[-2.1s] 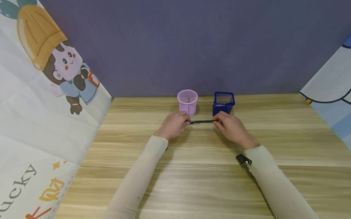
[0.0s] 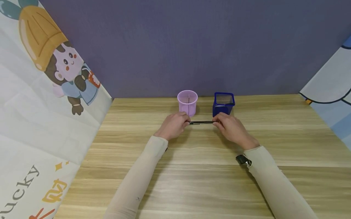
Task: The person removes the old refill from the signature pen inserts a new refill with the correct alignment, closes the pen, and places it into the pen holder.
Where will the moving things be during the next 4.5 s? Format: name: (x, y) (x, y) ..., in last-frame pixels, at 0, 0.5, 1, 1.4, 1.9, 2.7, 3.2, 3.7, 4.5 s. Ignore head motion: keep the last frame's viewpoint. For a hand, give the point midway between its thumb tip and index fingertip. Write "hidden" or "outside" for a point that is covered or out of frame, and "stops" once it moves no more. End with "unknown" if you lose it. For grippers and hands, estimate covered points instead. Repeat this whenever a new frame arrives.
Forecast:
black signature pen: (202, 122) (202, 123) (202, 123) (202, 124) (202, 124) (202, 123) (202, 121) (204, 117) (210, 108)
left hand: (191, 123) (191, 123) (191, 124) (191, 124) (191, 124) (192, 124) (192, 122) (187, 117) (184, 111)
right hand: (215, 123) (216, 123) (216, 124) (216, 124) (216, 125) (217, 124) (217, 122) (220, 119) (226, 111)

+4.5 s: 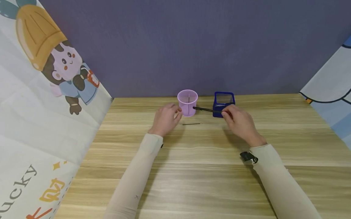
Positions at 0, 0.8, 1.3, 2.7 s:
black signature pen: (209, 110) (216, 102) (222, 97) (229, 106)
left hand: (182, 112) (180, 109) (178, 108) (176, 110)
right hand: (225, 113) (233, 105) (240, 101) (244, 102)

